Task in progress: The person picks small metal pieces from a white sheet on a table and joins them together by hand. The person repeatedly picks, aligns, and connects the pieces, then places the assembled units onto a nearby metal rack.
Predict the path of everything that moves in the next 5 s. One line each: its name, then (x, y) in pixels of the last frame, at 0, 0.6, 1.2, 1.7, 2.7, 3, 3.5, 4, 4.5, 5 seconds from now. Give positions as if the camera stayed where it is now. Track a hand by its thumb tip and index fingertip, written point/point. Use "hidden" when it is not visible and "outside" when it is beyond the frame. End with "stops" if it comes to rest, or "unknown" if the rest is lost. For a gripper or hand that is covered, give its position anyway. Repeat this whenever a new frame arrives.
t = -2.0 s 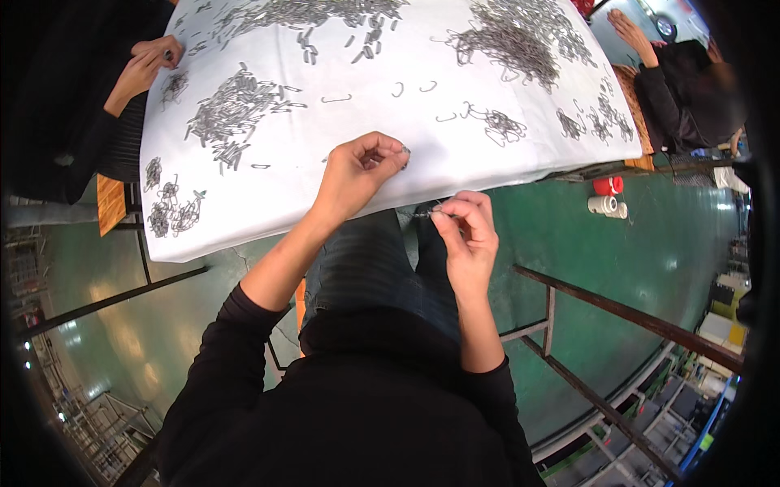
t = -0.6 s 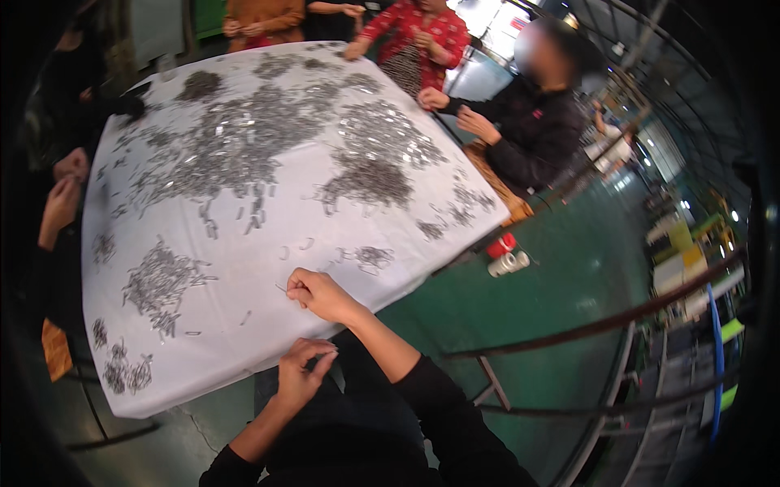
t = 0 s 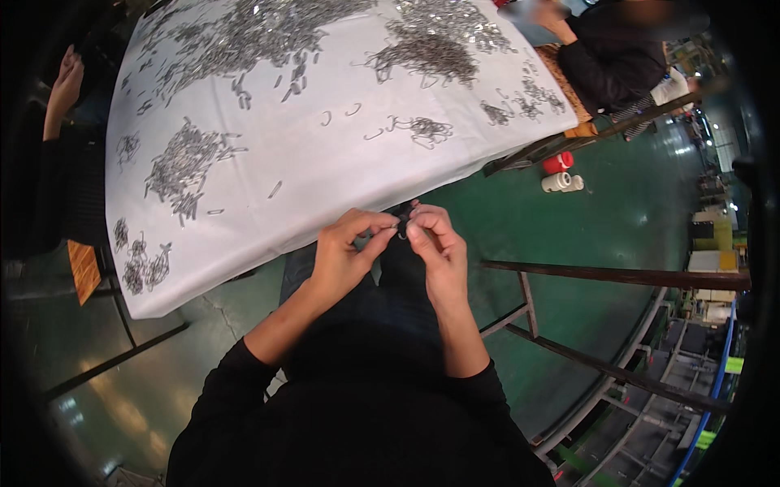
chain of metal links and hooks: (400, 226) (384, 237) (377, 235) (375, 240) (384, 228) (376, 231) (368, 239) (352, 240) hidden hidden
flat oval metal link: (275, 189) (275, 189) (280, 190) (292, 181) (384, 218) hidden hidden hidden hidden hidden
small bunch of wire hooks: hidden hidden hidden hidden hidden hidden hidden (386, 66) (384, 64) (350, 97)
left hand: (387, 234)/(390, 220) (332, 206)/(327, 191) (284, 197)/(275, 188) (297, 189)/(297, 183) (378, 224)/(376, 215) (373, 236)/(372, 226) (367, 240)/(365, 230) (357, 229)/(355, 218) (362, 234)/(359, 221) (360, 235)/(359, 222)
right hand: (410, 228)/(409, 225) (412, 229)/(413, 224) (391, 232)/(396, 228) (382, 238)/(388, 234) (380, 234)/(385, 230) (402, 209)/(405, 194) (340, 143)/(353, 113) (402, 64)/(393, 54) (413, 75)/(389, 58) (388, 93)/(370, 81)

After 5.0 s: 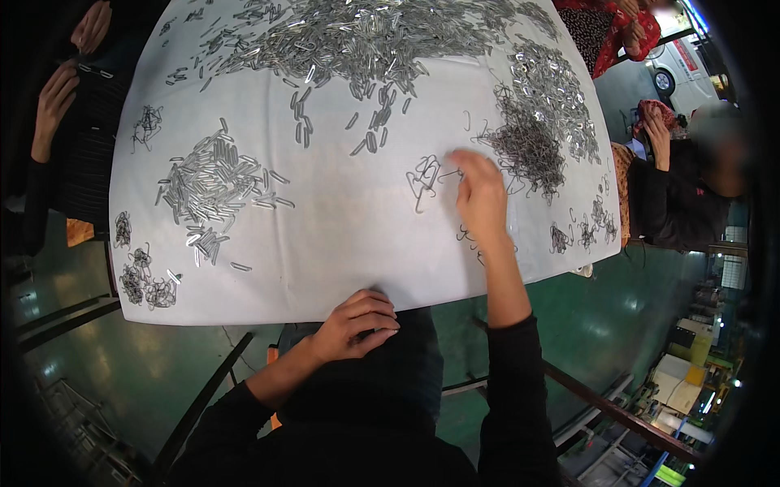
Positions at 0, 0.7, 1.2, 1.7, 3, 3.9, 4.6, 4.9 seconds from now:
chain of metal links and hooks: hidden hidden (418, 336) (443, 360) (465, 373) (601, 484) hidden hidden
bent wire hook: hidden (413, 194) (442, 332) (451, 364) hidden hidden hidden hidden
left hand: (392, 333)/(396, 326) (390, 325)/(391, 323) (413, 335)/(412, 333) (432, 356)/(439, 351) (364, 160)/(370, 128) (406, 247)/(426, 219) (422, 259)/(444, 238) (438, 277)/(460, 258)
right hand: (469, 177)/(456, 157) (417, 196)/(421, 193) (445, 337)/(442, 328) (455, 365)/(452, 360) (474, 373)/(473, 368) unknown

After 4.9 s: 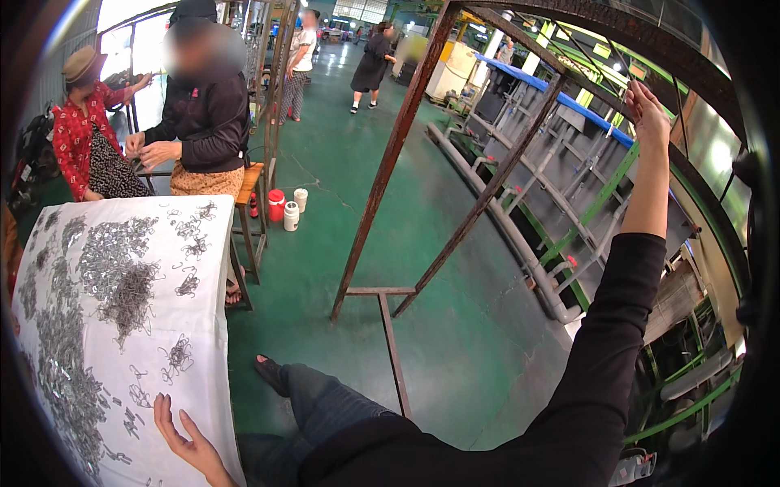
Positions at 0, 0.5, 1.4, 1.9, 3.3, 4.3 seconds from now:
left hand: (177, 415)/(164, 399) (191, 394)/(182, 375) (250, 206)/(253, 200) (315, 181)/(313, 188) (325, 131)/(320, 136) (322, 106)/(321, 108)
right hand: (633, 82)/(632, 81) (599, 149)/(603, 146) (301, 243)/(300, 244) (364, 251)/(364, 256) (380, 123)/(380, 125) (364, 92)/(364, 94)

